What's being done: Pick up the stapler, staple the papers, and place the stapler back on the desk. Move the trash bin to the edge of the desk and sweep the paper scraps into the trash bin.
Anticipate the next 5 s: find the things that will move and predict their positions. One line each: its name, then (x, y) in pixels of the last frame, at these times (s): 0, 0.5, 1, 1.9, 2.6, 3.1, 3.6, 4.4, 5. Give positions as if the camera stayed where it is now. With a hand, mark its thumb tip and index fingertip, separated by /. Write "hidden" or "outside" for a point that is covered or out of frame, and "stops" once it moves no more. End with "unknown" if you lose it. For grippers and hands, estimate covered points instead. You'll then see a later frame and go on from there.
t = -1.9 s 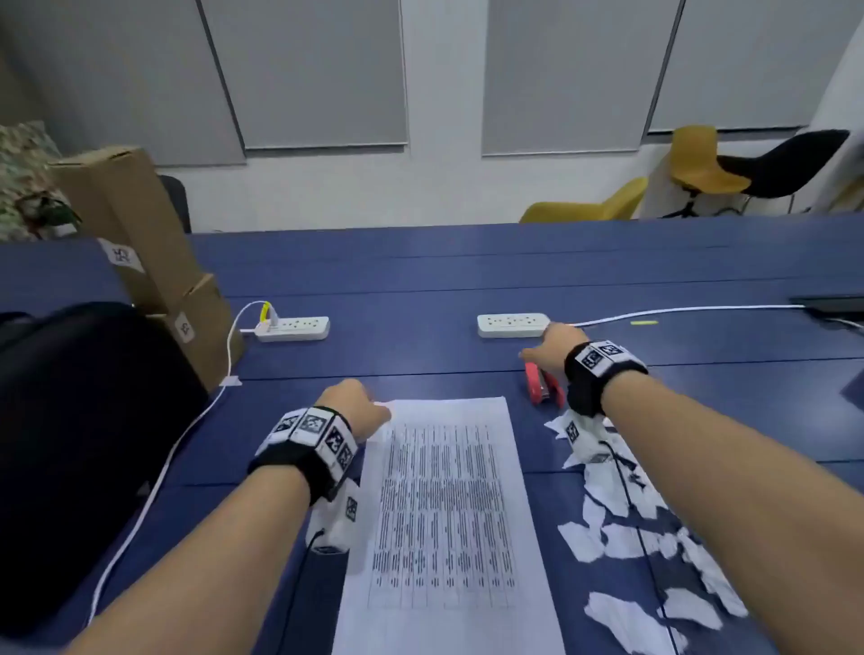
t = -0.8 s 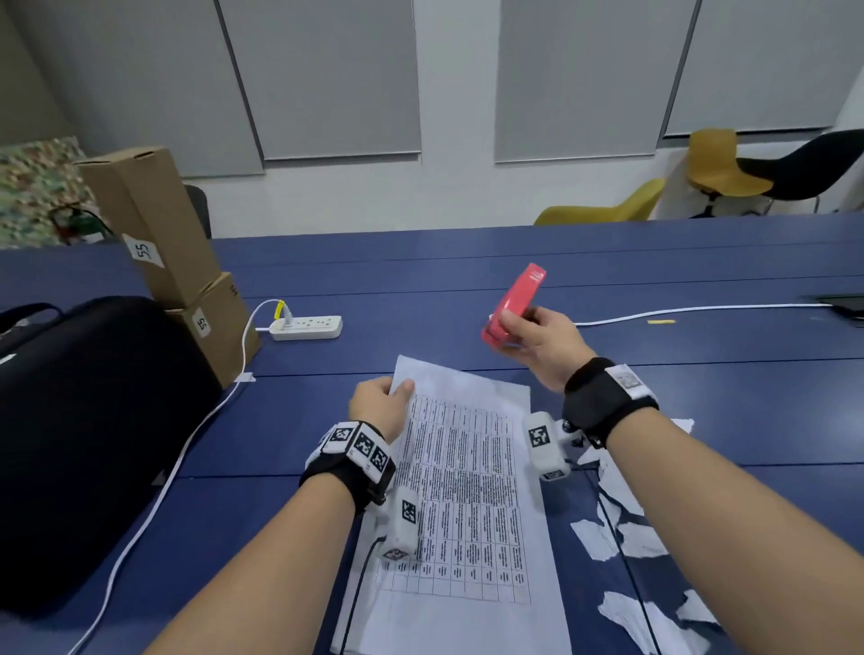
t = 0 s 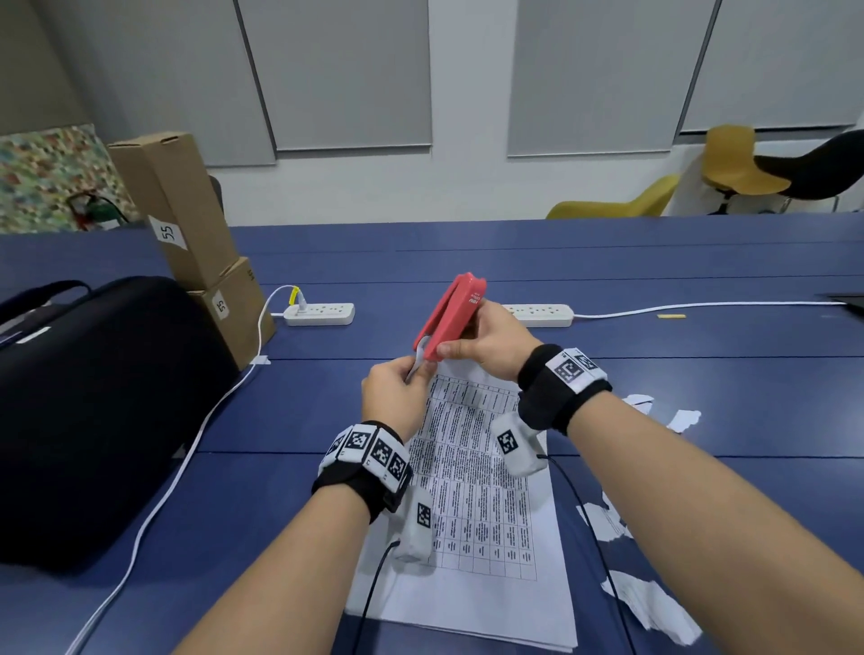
red stapler: (451, 316) (508, 309) (538, 355) (548, 366) stops
stack of printed papers: (470, 483) (461, 482) (441, 483) (432, 471) stops
torn white paper scraps: (614, 520) (614, 520) (614, 520) (614, 520) (614, 520) (614, 520) (695, 522) (727, 559) (720, 551)
left hand: (434, 354)/(421, 393) (401, 372)/(402, 392) (403, 379)/(373, 385) (610, 625)/(564, 592) (603, 615)/(549, 562) outside/(822, 644) outside outside outside/(718, 618)
right hand: (440, 353)/(440, 325) (488, 333)/(496, 332) (522, 366)/(544, 367) outside outside outside outside outside outside

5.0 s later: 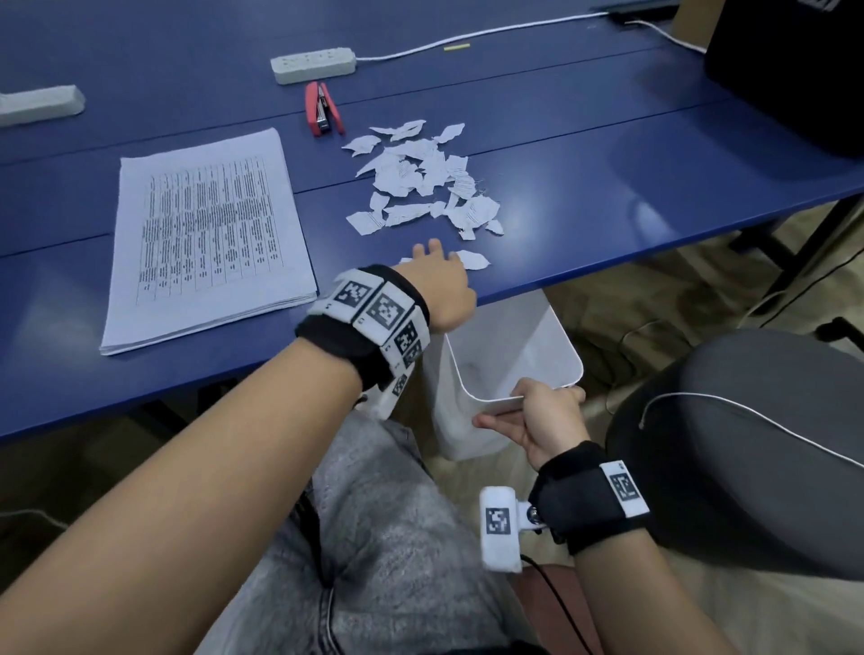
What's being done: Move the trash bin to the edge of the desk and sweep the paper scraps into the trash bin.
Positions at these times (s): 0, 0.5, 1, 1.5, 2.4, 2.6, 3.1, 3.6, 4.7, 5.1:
white trash bin: (506, 365) (544, 361) (502, 362) (506, 362) (516, 359) (511, 367) (522, 369) (511, 366) (515, 374) (512, 365)
torn white paper scraps: (421, 186) (420, 181) (427, 162) (451, 200) (467, 215) (477, 235) (429, 191) (424, 167) (422, 181) (424, 174)
left hand: (456, 290)/(444, 254) (514, 348)/(508, 306) (502, 232)/(478, 211) (447, 186)/(422, 179) (518, 220)/(508, 216) (514, 198)/(501, 181) (527, 272)/(516, 261) (512, 227)/(497, 218) (570, 284)/(552, 248) (524, 264)/(509, 238)
right hand: (516, 389)/(537, 375) (506, 400)/(538, 381) (515, 392)/(536, 371) (521, 391)/(523, 377) (531, 391)/(547, 371) (529, 403)/(542, 380) (533, 402)/(544, 383) (527, 399)/(538, 379) (520, 409)/(525, 389) (526, 399)/(535, 381)

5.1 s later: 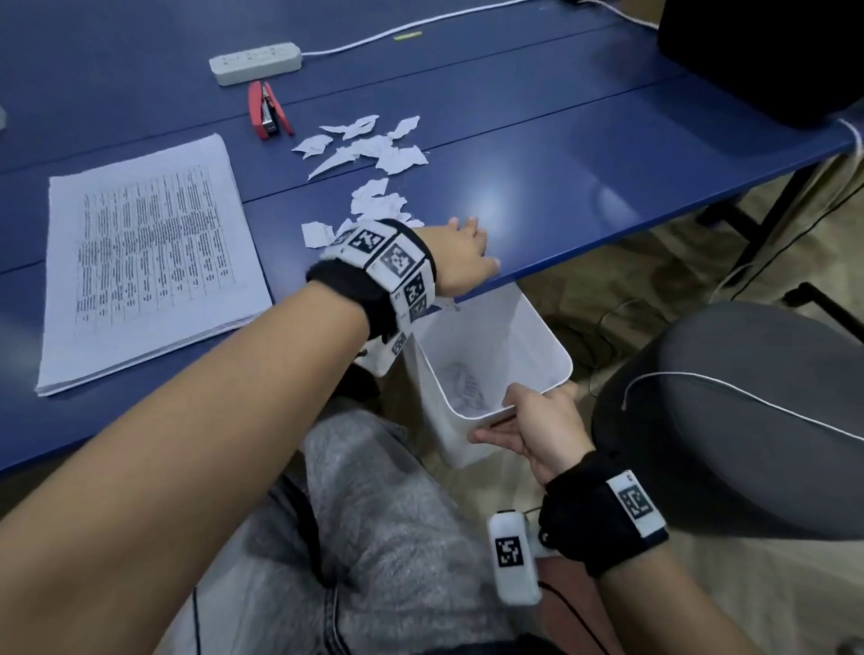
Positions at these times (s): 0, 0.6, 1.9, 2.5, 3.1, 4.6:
torn white paper scraps: (374, 176) (376, 193) (368, 154) (362, 148) (369, 151) (373, 132)
left hand: (488, 261)/(471, 234) (438, 280)/(413, 261) (439, 220)/(419, 221) (471, 252)/(463, 242) (418, 257)/(411, 259) (420, 169)/(407, 167)

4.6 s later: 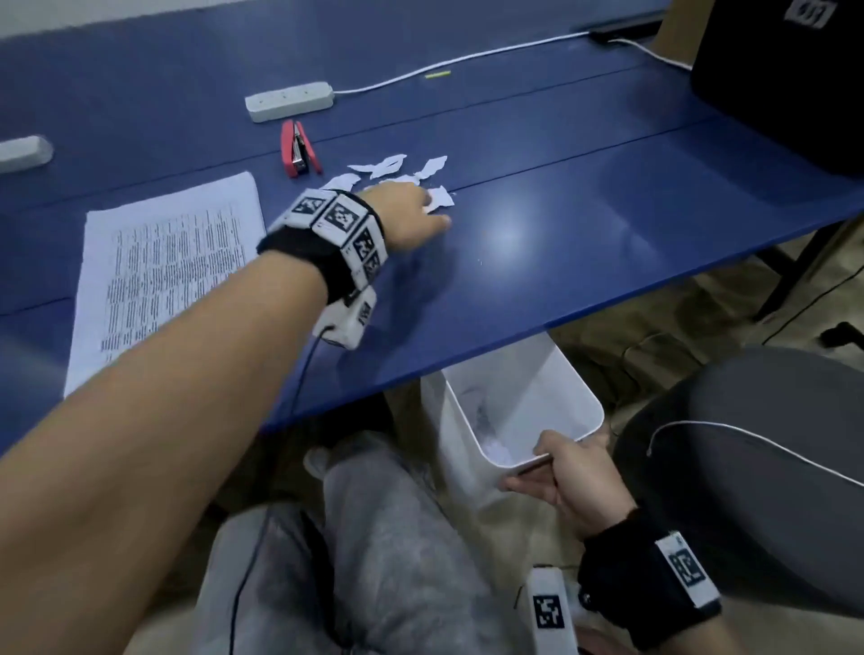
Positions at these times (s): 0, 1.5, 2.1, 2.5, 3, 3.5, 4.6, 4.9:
white trash bin: (513, 411) (525, 391) (512, 392) (522, 392) (528, 386) (520, 395) (512, 399) (510, 399)
torn white paper scraps: (401, 182) (439, 237) (483, 260) (493, 266) (455, 247) (468, 285) (469, 325) (464, 313)
left hand: (447, 220)/(433, 214) (375, 196)/(368, 195) (481, 215)/(462, 214) (535, 199)/(509, 205) (554, 295)/(537, 279) (565, 257)/(539, 235) (514, 268)/(484, 268) (421, 248)/(411, 255)
right hand: (536, 449)/(548, 421) (537, 411)/(540, 391) (526, 411)/(531, 398) (535, 407)/(542, 392) (537, 405)/(545, 389) (536, 412)/(540, 397) (528, 409)/(550, 392) (524, 410)/(545, 390)

